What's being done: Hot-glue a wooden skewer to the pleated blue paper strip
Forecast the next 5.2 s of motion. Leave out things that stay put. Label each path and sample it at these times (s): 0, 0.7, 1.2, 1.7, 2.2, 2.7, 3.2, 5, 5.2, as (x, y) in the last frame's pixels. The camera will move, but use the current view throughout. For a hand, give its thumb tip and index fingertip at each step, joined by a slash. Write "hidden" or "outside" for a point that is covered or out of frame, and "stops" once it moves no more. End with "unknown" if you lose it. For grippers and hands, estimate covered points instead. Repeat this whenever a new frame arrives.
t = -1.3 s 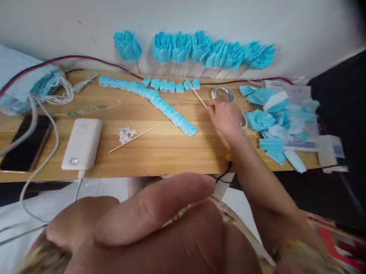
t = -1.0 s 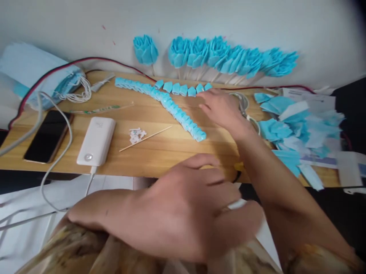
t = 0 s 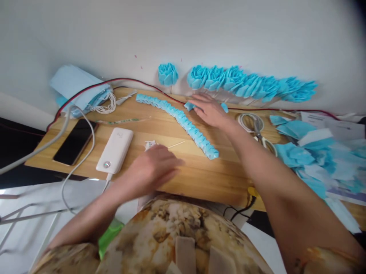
pleated blue paper strip: (182, 119) (182, 119) (182, 119) (182, 118) (183, 118) (183, 115) (178, 113) (192, 89) (195, 94)
bunch of loose blue paper petals: (191, 107) (206, 111) (206, 111) (206, 111) (200, 108) (207, 105) (208, 110) stops
left hand: (179, 170)/(182, 167) (140, 123)/(139, 120) (140, 98)/(135, 100) (138, 98)/(133, 102) (135, 91)/(135, 91) (138, 92)/(136, 93) (142, 67)/(141, 69) outside outside
right hand: (196, 108)/(186, 103) (278, 171)/(277, 152) (269, 181)/(270, 166) (238, 169)/(229, 154) (205, 120)/(197, 109) (191, 111)/(185, 106) (199, 112)/(193, 103) (218, 164)/(217, 167) (216, 167)/(215, 171)

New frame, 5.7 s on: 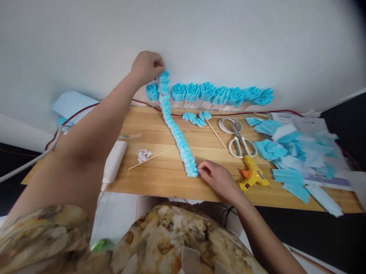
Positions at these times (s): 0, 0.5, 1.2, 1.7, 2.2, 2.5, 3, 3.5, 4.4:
pleated blue paper strip: (172, 126) (173, 125) (172, 126) (174, 138) (164, 135) (172, 134) (175, 134) (172, 134) (174, 136)
bare wooden skewer: (152, 158) (152, 158) (152, 158) (152, 158) (152, 158) (152, 158) (150, 160) (157, 170) (157, 170)
left hand: (164, 72)/(162, 71) (168, 75)/(165, 75) (154, 78)/(153, 80) (144, 90)/(144, 92) (129, 106)/(130, 107) (130, 104)/(130, 105) (129, 107)/(131, 108) (132, 121)/(136, 119) (138, 129)/(143, 125)
right hand: (200, 170)/(199, 173) (200, 134)/(196, 125) (201, 170)/(200, 170) (228, 149)/(225, 151) (201, 146)/(192, 143) (234, 152)/(226, 148) (171, 154)/(166, 154) (176, 144)/(172, 145) (151, 121)/(145, 124)

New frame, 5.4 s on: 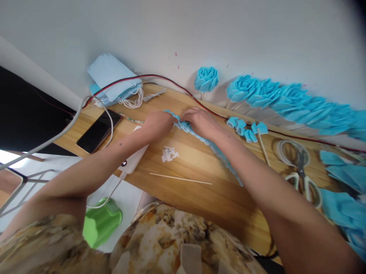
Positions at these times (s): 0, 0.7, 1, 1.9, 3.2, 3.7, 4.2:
pleated blue paper strip: (207, 142) (207, 142) (211, 144) (206, 144) (216, 147) stops
white-handled scissors: (301, 175) (301, 175) (301, 175) (301, 175) (324, 174) outside outside
thin white tape roll: (290, 153) (290, 153) (290, 153) (290, 153) (296, 154) (328, 184) (279, 192)
left hand: (171, 123)/(177, 123) (169, 127)/(172, 128) (166, 126)/(170, 129) (172, 154)/(181, 150) (297, 157)/(292, 156) (357, 203)/(297, 189) (283, 214)/(260, 202)
right hand: (190, 119)/(178, 124) (192, 118)/(178, 119) (198, 121)/(183, 121) (192, 122)/(179, 118) (322, 180)/(321, 170) unknown

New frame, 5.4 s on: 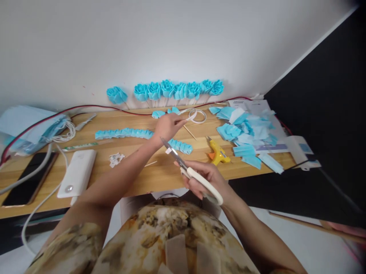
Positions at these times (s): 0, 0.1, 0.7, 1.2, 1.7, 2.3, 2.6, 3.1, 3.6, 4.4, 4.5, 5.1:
white-handled scissors: (185, 167) (192, 164) (202, 150) (216, 122) (207, 121) stops
small piece of white tape: (169, 151) (177, 146) (191, 136) (171, 139) (161, 139) (127, 122) (116, 124) (115, 127) (109, 125) (110, 126) (111, 127) (110, 124)
left hand: (185, 121)/(184, 126) (193, 119)/(193, 122) (192, 133)/(190, 143) (172, 141)/(169, 146) (163, 140)/(163, 145) (105, 150)/(113, 145) (97, 145)/(108, 138) (101, 144)/(113, 139) (98, 142)/(110, 137) (106, 142)/(116, 138) (106, 142)/(116, 139) (107, 141)/(114, 143)
right hand: (185, 183)/(170, 165) (195, 176)/(180, 161) (203, 156)/(191, 150) (210, 128)/(208, 117) (164, 135)/(164, 137) (126, 118)/(131, 121) (116, 123)/(118, 122) (114, 125)/(116, 125) (112, 127)/(108, 124) (115, 128)/(106, 125) (116, 129)/(107, 127) (112, 125)/(110, 125)

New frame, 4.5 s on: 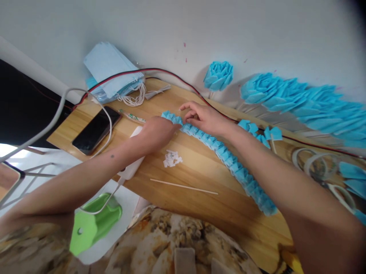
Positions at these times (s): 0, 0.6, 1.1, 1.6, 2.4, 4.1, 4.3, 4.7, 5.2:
small piece of white tape: (182, 116) (185, 112) (186, 125) hidden hidden (195, 121) (197, 121) (199, 124) hidden
left hand: (168, 130)/(177, 129) (170, 131)/(173, 133) (169, 130)/(174, 132) (169, 130)/(174, 131) (171, 128)/(178, 126) (195, 124)/(188, 128) (196, 125)/(191, 128) stops
right hand: (186, 121)/(178, 112) (187, 115)/(184, 113) (185, 125)/(185, 127) (181, 126)/(180, 129) (180, 124)/(172, 113) (202, 121)/(197, 107) unknown

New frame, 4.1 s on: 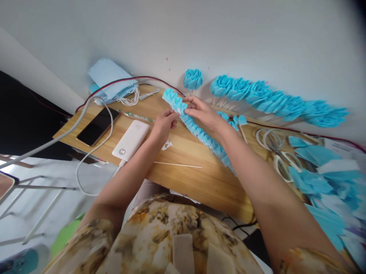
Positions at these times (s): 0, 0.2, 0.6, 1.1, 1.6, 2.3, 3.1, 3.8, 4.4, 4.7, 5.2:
pleated blue paper strip: (200, 134) (199, 133) (201, 135) (197, 134) (198, 134) (198, 134) (189, 129) (196, 133) stops
small piece of white tape: (180, 111) (181, 111) (182, 113) hidden hidden (184, 115) (185, 114) (186, 116) (189, 119) stops
left hand: (180, 114)/(174, 116) (181, 114)/(176, 116) (180, 115)/(177, 116) (180, 114)/(176, 117) (180, 115)/(177, 117) (181, 117)/(179, 120) (182, 118)/(180, 121) (183, 118)/(181, 122) (186, 120)/(185, 124) (185, 117)/(181, 123) (187, 117)/(181, 123)

